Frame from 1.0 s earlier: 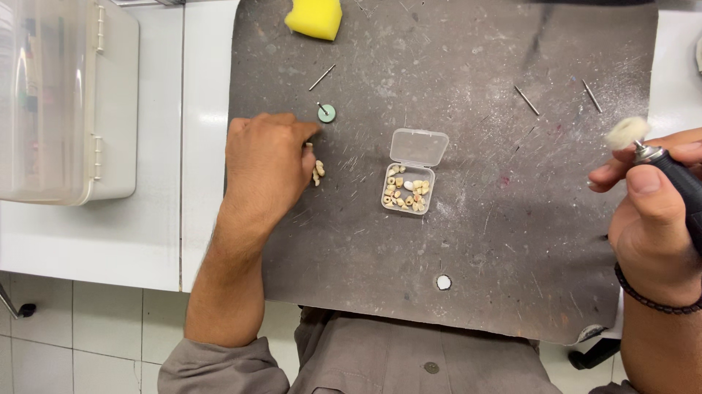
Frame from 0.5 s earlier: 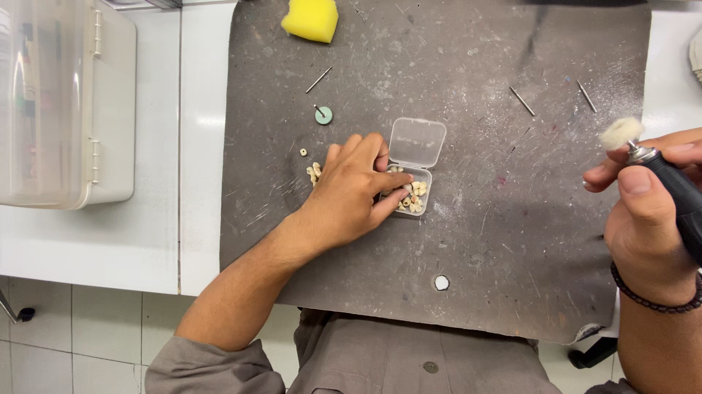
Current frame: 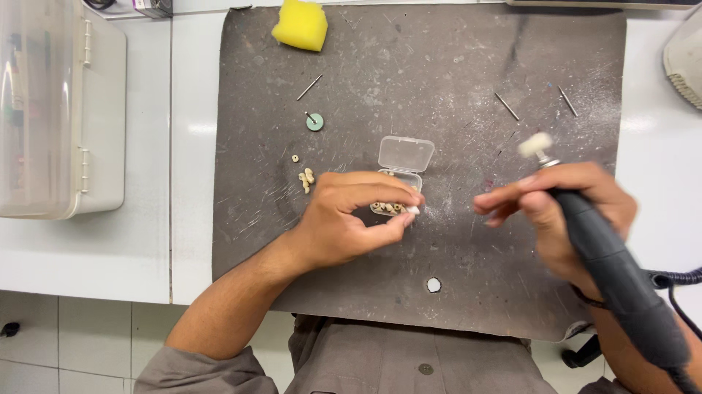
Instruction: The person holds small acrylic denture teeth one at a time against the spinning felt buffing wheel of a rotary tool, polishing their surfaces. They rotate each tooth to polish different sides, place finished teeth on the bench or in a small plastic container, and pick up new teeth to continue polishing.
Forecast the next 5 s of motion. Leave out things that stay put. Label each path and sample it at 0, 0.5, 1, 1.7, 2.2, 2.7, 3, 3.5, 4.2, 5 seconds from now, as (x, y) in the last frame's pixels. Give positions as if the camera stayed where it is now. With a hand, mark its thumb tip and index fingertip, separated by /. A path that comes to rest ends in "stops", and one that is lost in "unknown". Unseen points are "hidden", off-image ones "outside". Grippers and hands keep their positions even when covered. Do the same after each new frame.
black rotary tool with felt buffing wheel: (605, 258) (532, 287) (536, 296) (526, 288) (525, 289) (515, 286) (511, 287) (519, 273) (514, 268) (516, 267)
small white acrylic denture tooth: (412, 210) (435, 235) (440, 249) (439, 241) (437, 239) (440, 239) (437, 236) (433, 218) (430, 213) (433, 212)
left hand: (405, 215)/(412, 199) (424, 243)/(435, 229) (424, 255)/(438, 240) (423, 249)/(440, 236) (423, 245)/(433, 230) (427, 247)/(440, 233) (427, 242)/(436, 224) (423, 228)/(427, 197) (420, 221)/(424, 181) (419, 219)/(423, 179)
right hand: (531, 200)/(535, 178) (458, 252)/(493, 229) (458, 260)/(496, 236) (452, 250)/(486, 229) (451, 253)/(486, 228) (448, 252)/(481, 229) (446, 251)/(476, 230) (447, 223)/(472, 207) (445, 218)/(466, 202) (445, 218)/(469, 200)

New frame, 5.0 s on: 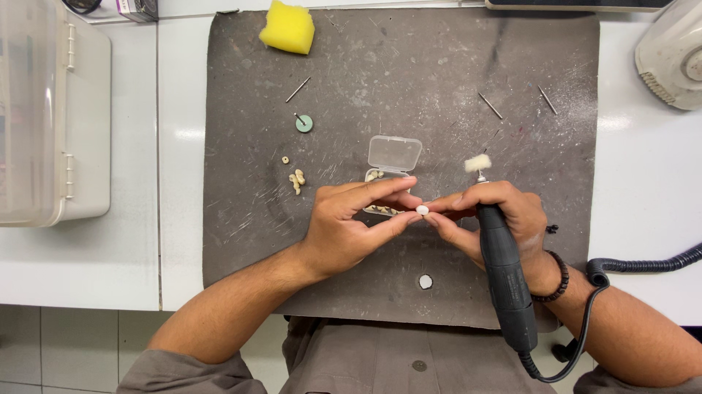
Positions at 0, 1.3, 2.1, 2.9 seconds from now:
black rotary tool with felt buffing wheel: (502, 262) (505, 244) (500, 239) (512, 245)
small white acrylic denture tooth: (422, 210) (310, 114) (313, 119) (415, 217)
left hand: (409, 217)/(413, 178) (309, 116)/(253, 56) (318, 122)/(307, 87) (409, 225)/(426, 194)
right hand: (434, 216)/(457, 197) (442, 194)/(464, 180) (438, 193)/(459, 177) (433, 213)/(454, 185)

